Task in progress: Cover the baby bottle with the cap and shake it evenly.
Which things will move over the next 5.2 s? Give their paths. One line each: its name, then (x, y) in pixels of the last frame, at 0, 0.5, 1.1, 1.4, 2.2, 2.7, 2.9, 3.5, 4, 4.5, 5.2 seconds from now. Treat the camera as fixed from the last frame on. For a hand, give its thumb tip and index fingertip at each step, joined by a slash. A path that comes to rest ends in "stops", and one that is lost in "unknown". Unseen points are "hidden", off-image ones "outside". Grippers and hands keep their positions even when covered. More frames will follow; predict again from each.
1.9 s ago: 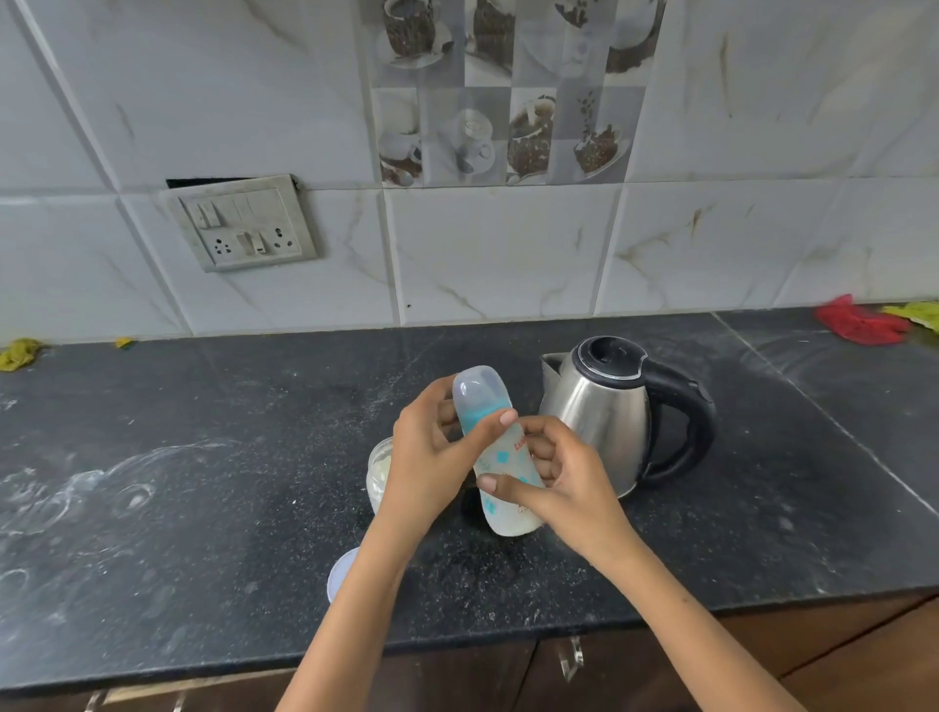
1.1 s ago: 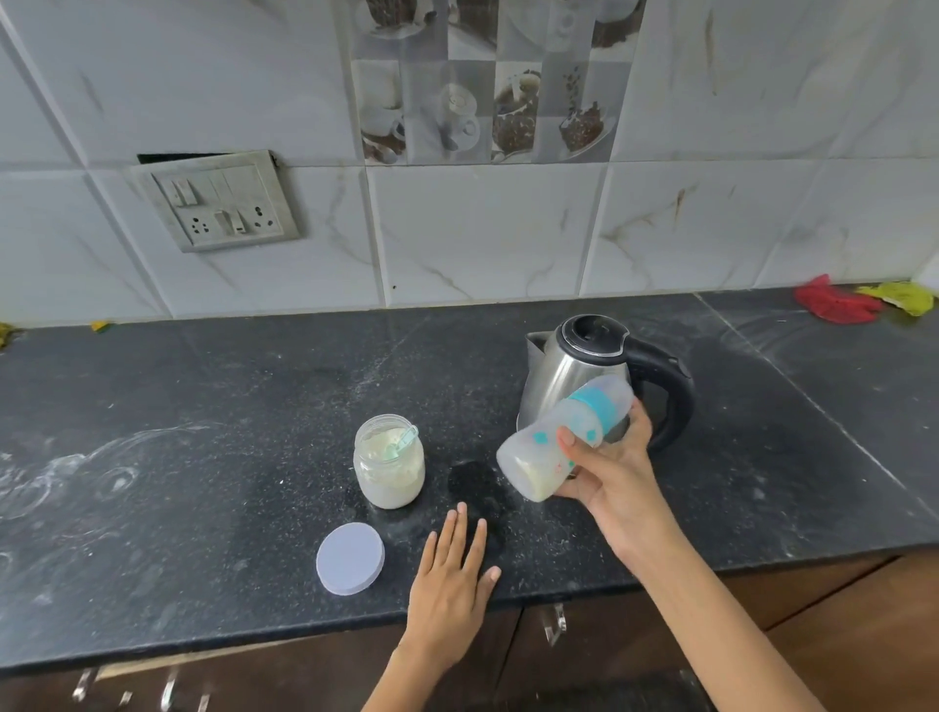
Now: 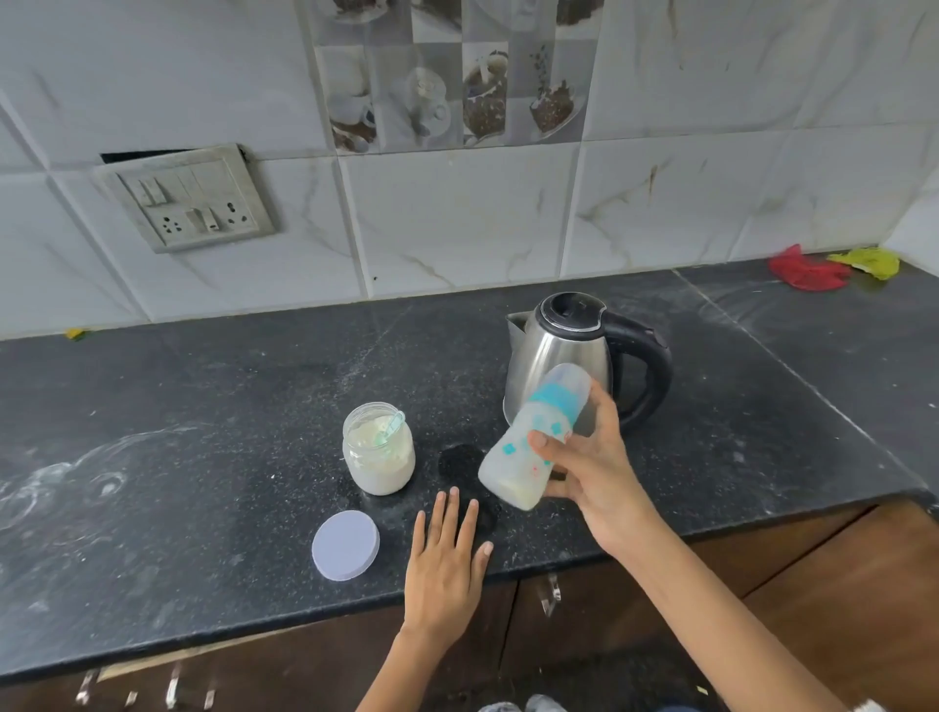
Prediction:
baby bottle with blue collar: (536, 436) (537, 459) (554, 414) (553, 413) (504, 466) (559, 431) (523, 476) (572, 405) (513, 468) (575, 406) (541, 458)
right hand: (533, 445)/(569, 379) (533, 457)/(522, 432) (552, 430)/(580, 361) (550, 415)/(578, 368) (510, 468)/(543, 389) (574, 423)/(600, 378) (531, 475)/(563, 407) (559, 422)/(585, 372) (516, 475)/(539, 397) (568, 411)/(600, 371) (547, 459)/(556, 403)

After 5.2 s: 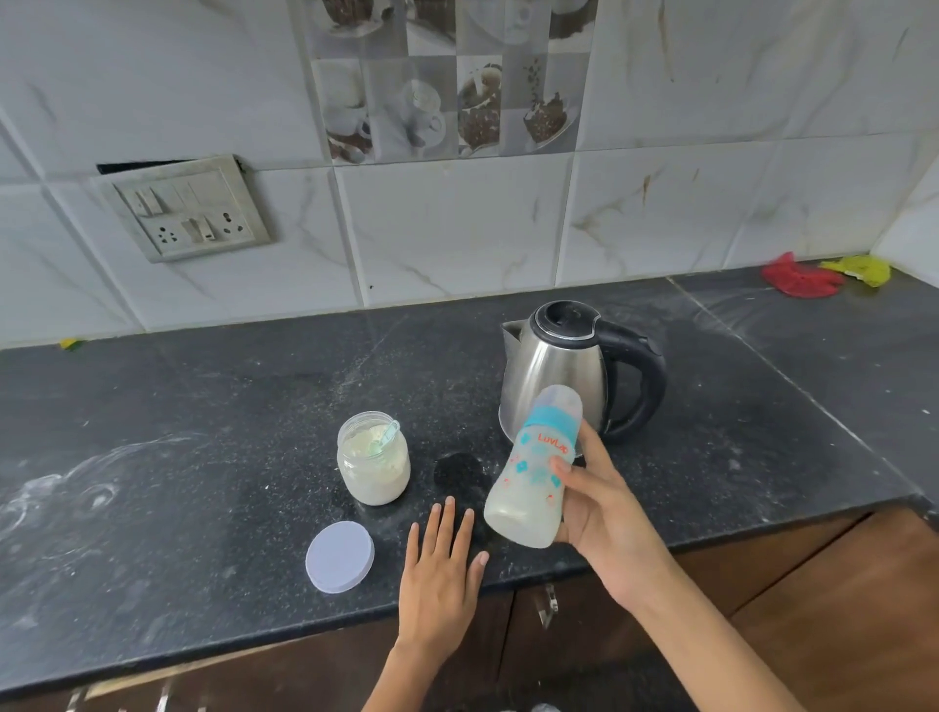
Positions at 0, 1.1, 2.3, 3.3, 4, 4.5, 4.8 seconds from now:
baby bottle with blue collar: (536, 467) (566, 439) (550, 426) (552, 413) (535, 429) (532, 442) (528, 448)
right hand: (541, 468)/(550, 412) (535, 480)/(585, 383) (540, 429)/(581, 383) (547, 415)/(559, 379) (535, 430)/(560, 380) (541, 427)/(569, 379) (531, 444)/(549, 392)

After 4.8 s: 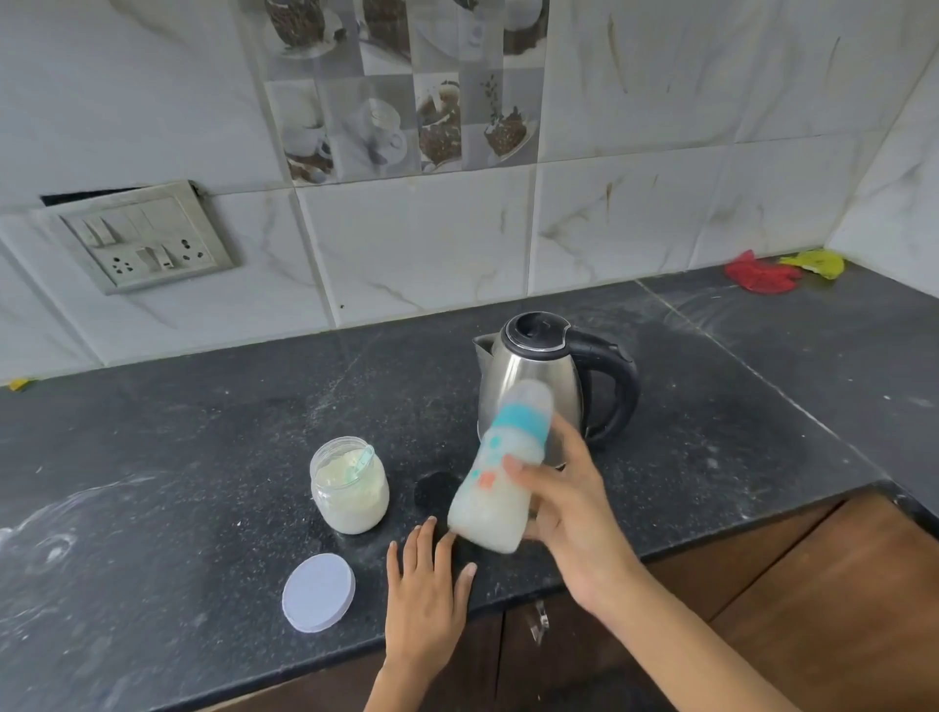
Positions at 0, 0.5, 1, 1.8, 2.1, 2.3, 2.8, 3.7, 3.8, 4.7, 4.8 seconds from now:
baby bottle with blue collar: (503, 467) (540, 430) (517, 453) (508, 498) (495, 479) (500, 473) (527, 485) (485, 482) (535, 401) (534, 429) (529, 428)
left hand: (457, 563)/(446, 557) (462, 561)/(449, 549) (464, 561)/(451, 548) (461, 557)/(447, 539) (463, 558)/(448, 538) (464, 561)/(448, 538) (465, 566)/(448, 549) stops
right hand: (505, 464)/(522, 407) (524, 450)/(536, 405) (542, 452)/(510, 410) (510, 470)/(484, 464) (511, 475)/(489, 456) (509, 480)/(492, 453) (506, 472)/(502, 457) (498, 440)/(514, 394) (534, 400)/(546, 368) (541, 408)/(550, 379) (537, 414)/(548, 381)

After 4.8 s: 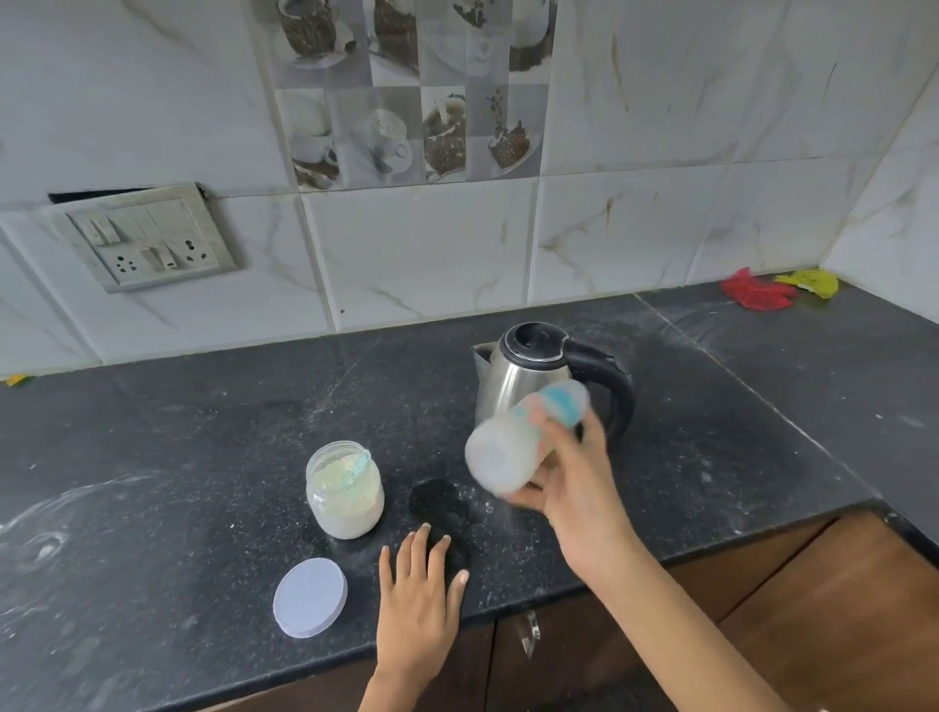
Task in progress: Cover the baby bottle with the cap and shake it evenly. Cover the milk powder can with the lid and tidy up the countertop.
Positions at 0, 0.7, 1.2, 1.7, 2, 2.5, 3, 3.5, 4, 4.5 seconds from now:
baby bottle with blue collar: (525, 437) (517, 450) (489, 488) (534, 430) (549, 430) (512, 457) (500, 506) (492, 509) stops
round lavender lid: (310, 596) (310, 596) (310, 596) (310, 596) (310, 596) (310, 596) (310, 596) (310, 596) (314, 593) (336, 566)
left hand: (456, 566)/(442, 558) (452, 572)/(439, 562) (448, 568)/(436, 563) (453, 570)/(440, 561) (457, 570)/(443, 557) (451, 568)/(441, 554) (457, 575)/(442, 558) (459, 564)/(443, 545) (346, 604)/(298, 561) (364, 581)/(314, 522)
right hand: (533, 423)/(545, 391) (506, 458)/(525, 411) (482, 484)/(508, 420) (516, 441)/(546, 400) (548, 419)/(575, 392) (503, 471)/(535, 418) (478, 535)/(511, 475) (490, 559)/(524, 511) (384, 572)/(389, 555) (358, 576)/(362, 525)

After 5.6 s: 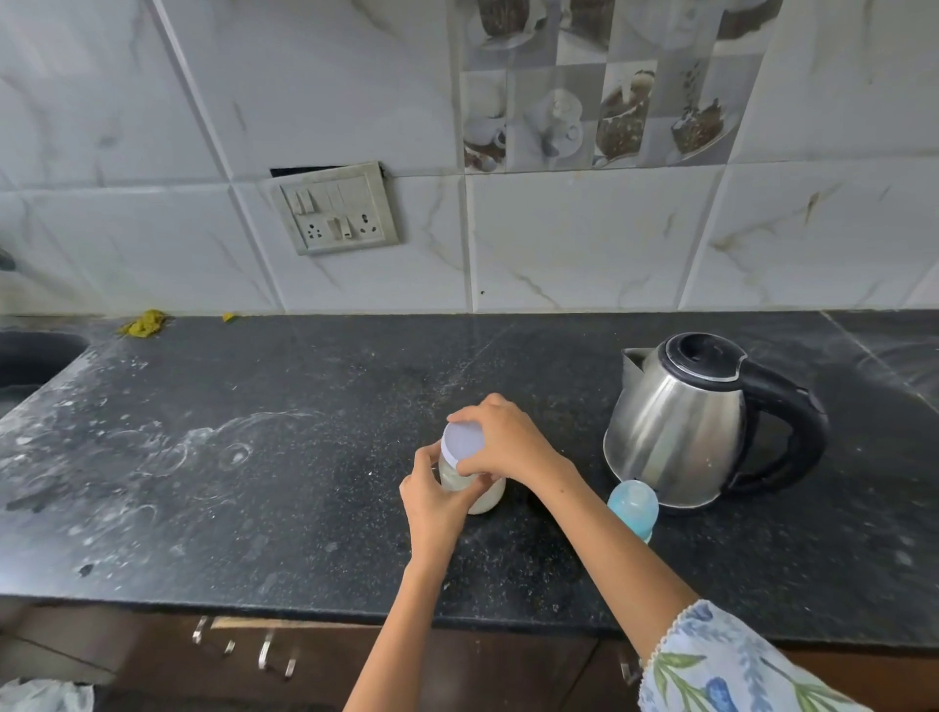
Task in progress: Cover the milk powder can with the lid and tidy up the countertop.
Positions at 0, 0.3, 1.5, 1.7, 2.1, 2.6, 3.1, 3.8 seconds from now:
baby bottle with blue collar: (632, 514) (632, 514) (632, 514) (632, 514) (632, 514) (632, 514) (600, 502) (567, 461)
left hand: (497, 474)/(453, 446) (496, 477)/(453, 452) (484, 475)/(448, 447) (480, 476)/(449, 446) (472, 475)/(448, 453) (496, 477)/(447, 450) (492, 469)/(444, 444) (491, 471)/(449, 445)
right hand: (461, 463)/(451, 414) (458, 466)/(445, 420) (447, 457)/(473, 421) (454, 468)/(481, 421) (444, 462)/(467, 413) (551, 478)/(554, 448) (596, 494)/(587, 442) (577, 454)/(552, 410)

